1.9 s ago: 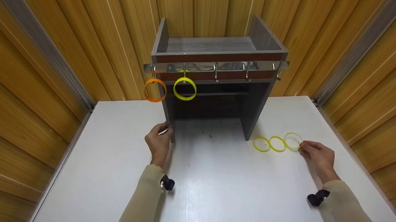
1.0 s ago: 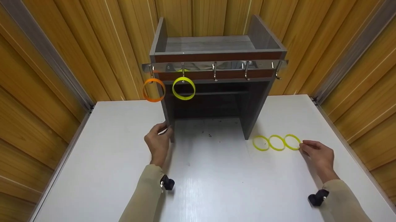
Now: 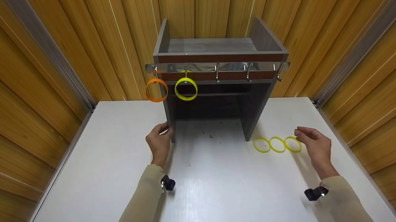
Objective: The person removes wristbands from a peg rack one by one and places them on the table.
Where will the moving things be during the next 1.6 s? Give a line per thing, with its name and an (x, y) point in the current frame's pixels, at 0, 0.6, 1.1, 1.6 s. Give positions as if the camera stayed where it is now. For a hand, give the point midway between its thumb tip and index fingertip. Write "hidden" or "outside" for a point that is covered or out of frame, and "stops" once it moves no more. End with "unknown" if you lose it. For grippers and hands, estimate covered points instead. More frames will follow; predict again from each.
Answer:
right hand: (300, 132) (296, 130) (289, 124) (275, 116)

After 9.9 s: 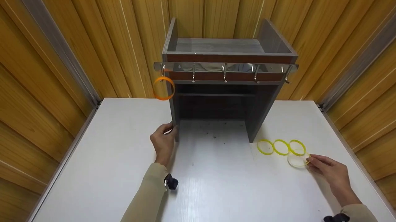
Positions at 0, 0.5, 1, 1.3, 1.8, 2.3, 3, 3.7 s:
yellow wristband: (298, 160) (305, 162) (308, 163) stops
right hand: (311, 159) (315, 164) (319, 166) (322, 164) (321, 148) (304, 136) (275, 121) (253, 111)

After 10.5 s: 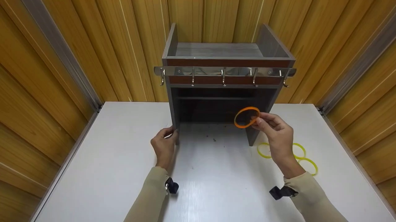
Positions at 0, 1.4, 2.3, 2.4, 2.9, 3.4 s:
orange wristband: (247, 117) (282, 145) (289, 161) (289, 162) (289, 165) (290, 166)
right hand: (260, 119) (294, 148) (300, 161) (299, 162) (299, 168) (300, 171)

